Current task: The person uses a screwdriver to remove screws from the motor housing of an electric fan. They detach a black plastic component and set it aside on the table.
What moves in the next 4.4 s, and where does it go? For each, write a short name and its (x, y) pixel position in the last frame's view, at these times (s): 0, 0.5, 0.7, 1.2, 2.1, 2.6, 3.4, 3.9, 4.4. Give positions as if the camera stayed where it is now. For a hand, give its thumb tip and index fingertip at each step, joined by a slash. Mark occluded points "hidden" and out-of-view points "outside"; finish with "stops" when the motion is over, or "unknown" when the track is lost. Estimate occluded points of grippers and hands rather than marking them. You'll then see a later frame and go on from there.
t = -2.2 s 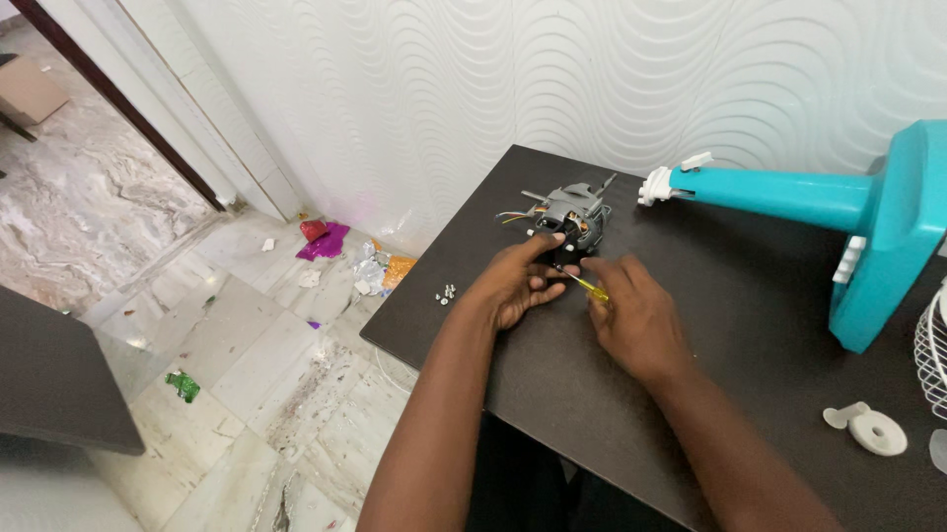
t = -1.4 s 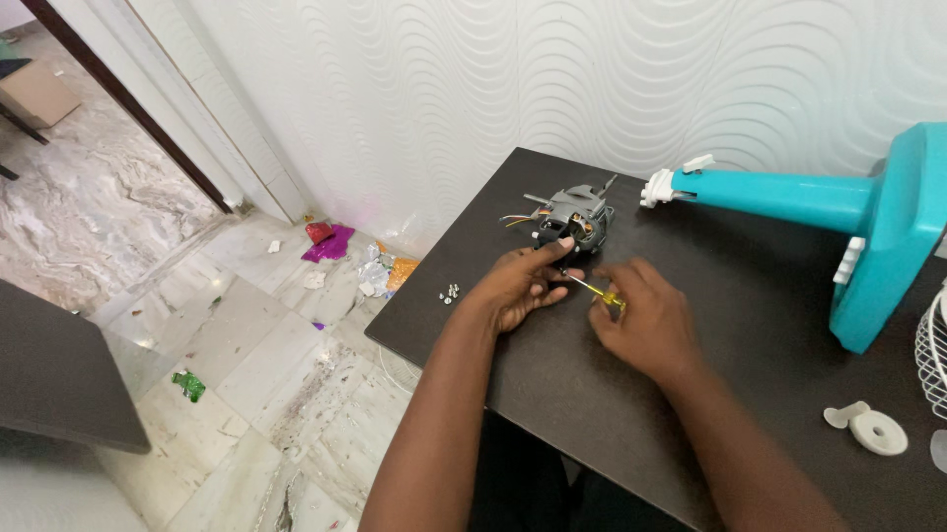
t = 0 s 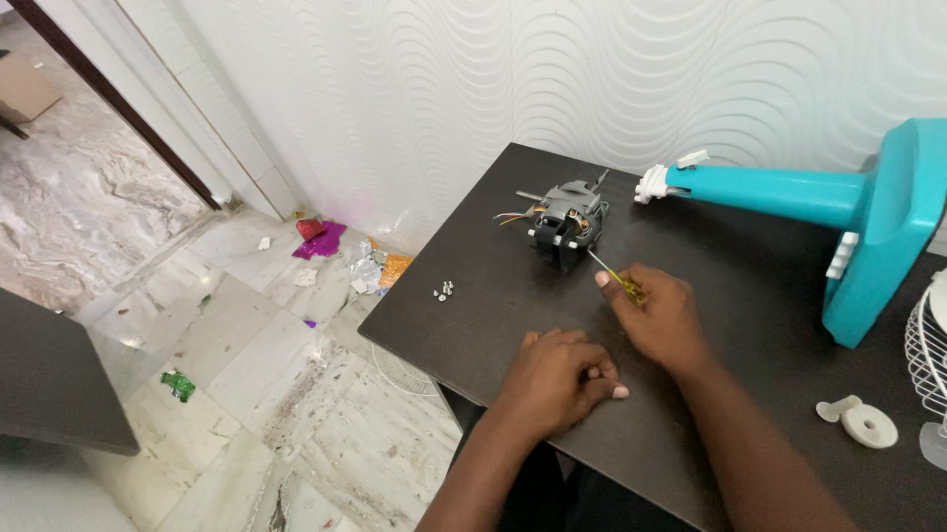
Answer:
left hand: (628, 396)/(605, 387) (522, 325)/(512, 323) (474, 315)/(474, 299) (425, 286)/(427, 278) (423, 291)/(413, 296) (415, 274)/(415, 273) (439, 275)/(433, 274) (441, 281)/(437, 280) (427, 258)/(438, 283)

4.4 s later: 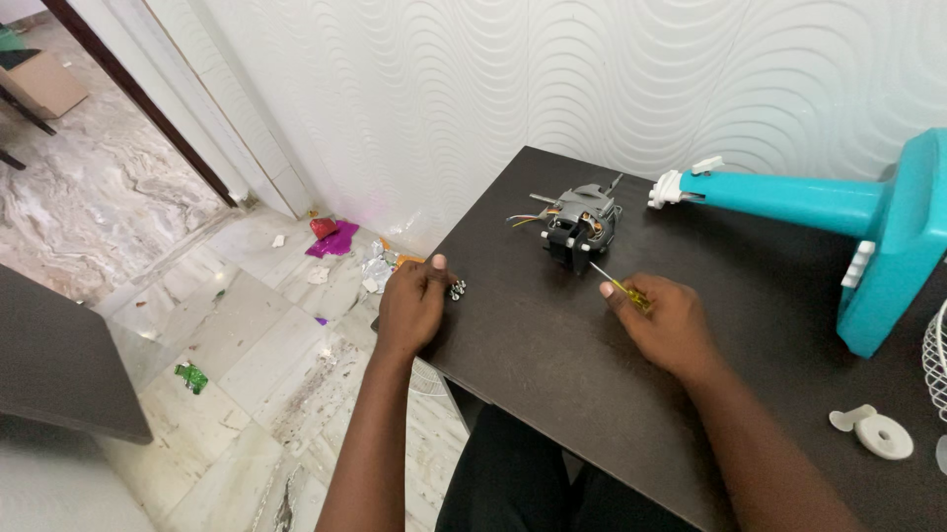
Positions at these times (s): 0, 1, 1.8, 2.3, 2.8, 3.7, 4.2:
yellow screwdriver: (623, 290) (629, 287) (631, 284) (643, 278) (629, 293) (645, 305) (645, 305)
black plastic gearbox cover: (582, 257) (584, 258) (589, 260) (603, 271) (615, 285) (694, 313) (784, 373)
left hand: (440, 256)/(449, 281) (585, 292)/(581, 226) (593, 292)/(589, 236) (609, 311)/(599, 251) (610, 320)/(619, 264) (618, 307)/(623, 287) (620, 309)/(613, 304)
right hand: (604, 292)/(619, 303) (613, 289)/(624, 297) (614, 287)/(626, 293) (631, 283)/(649, 286) (637, 310)/(636, 281) (704, 329)/(708, 312) (784, 398)/(801, 389)

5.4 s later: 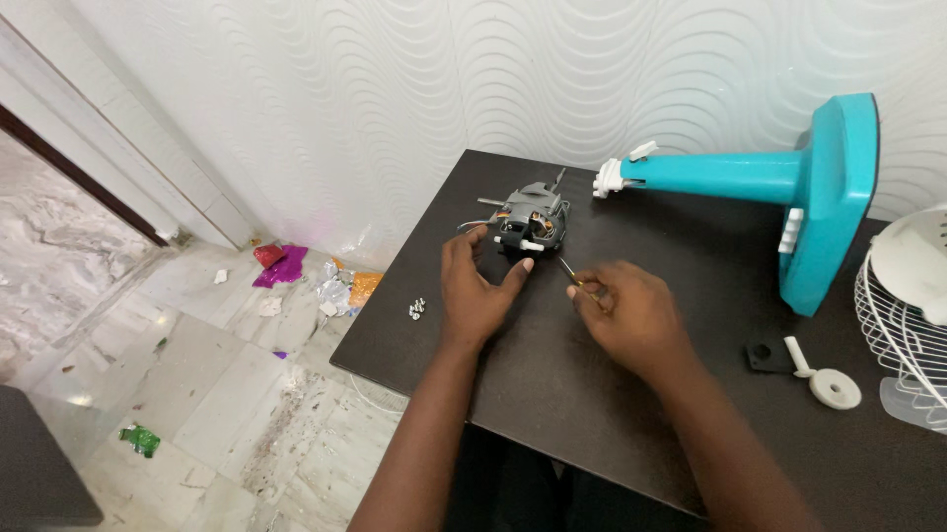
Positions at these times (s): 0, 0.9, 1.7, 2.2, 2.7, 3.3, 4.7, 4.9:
black plastic gearbox cover: (768, 358) (768, 358) (768, 358) (768, 358) (768, 358) (768, 358) (778, 357) (788, 364)
white plastic gear shaft: (530, 245) (526, 245) (527, 248) (533, 248) (546, 262) (567, 281) (851, 389) (849, 389)
left hand: (526, 262)/(483, 228) (501, 257)/(484, 232) (526, 262)/(495, 234) (515, 259)/(491, 231) (521, 269)/(526, 252) (538, 280)/(549, 269) (797, 389)/(778, 332) (801, 396)/(787, 347)
right hand: (573, 294)/(583, 278) (542, 269)/(547, 240) (543, 260)/(542, 244) (555, 260)/(556, 249) (572, 268)/(570, 259) (585, 296)/(593, 285) (857, 430)/(874, 426) (851, 425)/(871, 422)

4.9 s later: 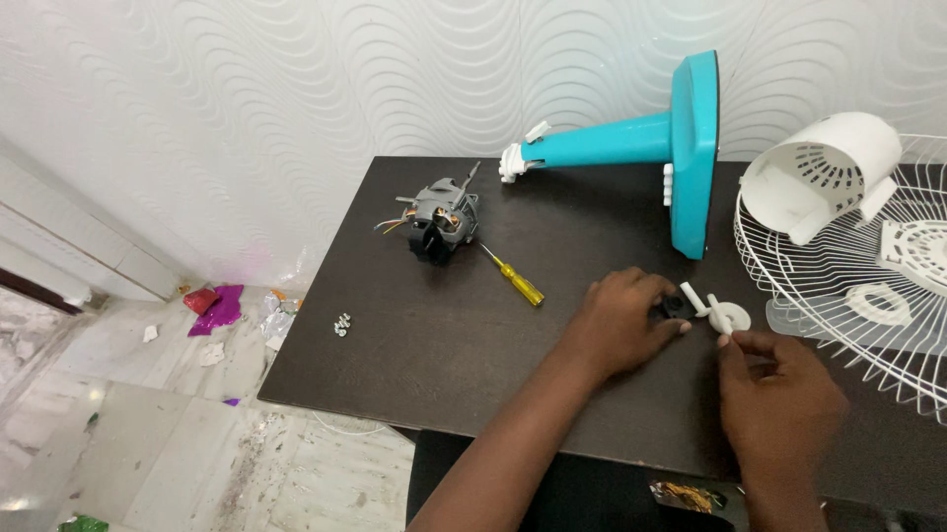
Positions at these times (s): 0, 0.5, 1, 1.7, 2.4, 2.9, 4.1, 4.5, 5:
yellow screwdriver: (515, 278) (515, 278) (515, 278) (515, 278) (508, 264) (507, 262) (506, 251) stops
white plastic gear shaft: (721, 316) (711, 318) (696, 329) (673, 331) stops
left hand: (685, 331)/(668, 290) (685, 333)/(669, 289) (646, 305)/(630, 271) (388, 210)/(387, 220) (430, 217)/(412, 242) (459, 234)/(421, 231) (477, 252)/(445, 231) (478, 252)/(404, 191) (483, 254)/(398, 190)
right hand: (725, 348)/(741, 341) (706, 352)/(728, 345) (692, 348)/(718, 338) (518, 317)/(543, 288) (510, 284)/(520, 272) (507, 280)/(519, 272) (509, 261)/(514, 255) stops

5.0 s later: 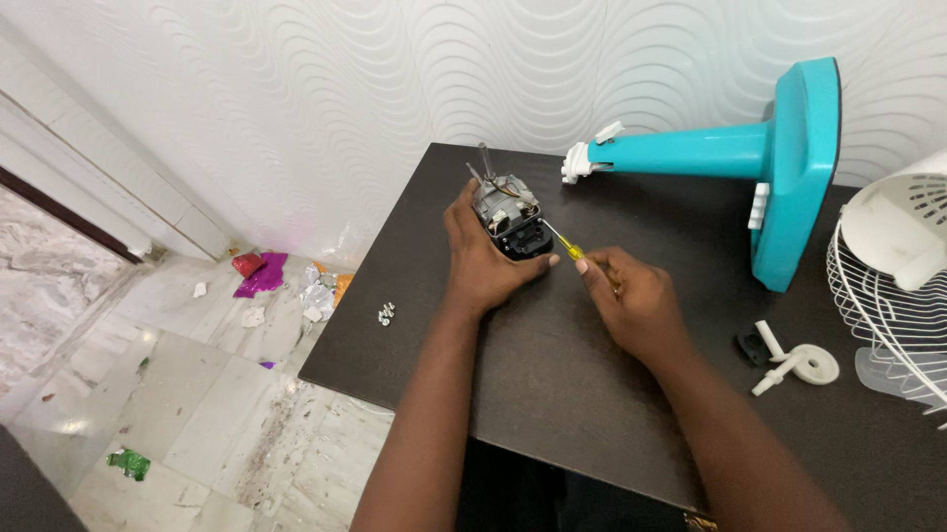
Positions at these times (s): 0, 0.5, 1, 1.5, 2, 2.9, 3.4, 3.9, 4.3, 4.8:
right hand: (580, 265)/(585, 263) (576, 274)/(588, 263) (576, 276)/(588, 259) (584, 263)/(590, 260) (583, 260)/(590, 256) (578, 261)/(586, 263) (580, 262)/(588, 245) (576, 266)/(581, 244) (567, 256)/(574, 238) (572, 264)/(577, 230)

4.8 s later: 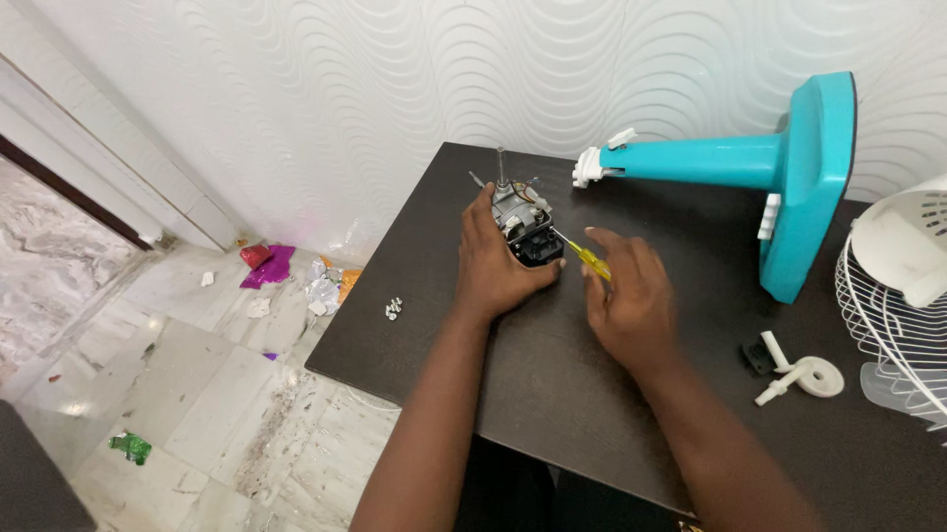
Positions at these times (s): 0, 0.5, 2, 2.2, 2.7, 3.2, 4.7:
yellow screwdriver: (587, 259) (588, 266) (597, 260) (600, 244) (596, 266) stops
left hand: (558, 264)/(487, 184) (556, 266)/(485, 185) (559, 269)/(490, 184) (568, 283)/(508, 185) (565, 274)/(498, 186) stops
right hand: (587, 268)/(594, 233) (580, 272)/(590, 232) (592, 270)/(605, 224) (607, 257)/(606, 232) (602, 270)/(609, 247) (598, 266)/(610, 246) (583, 267)/(606, 227)

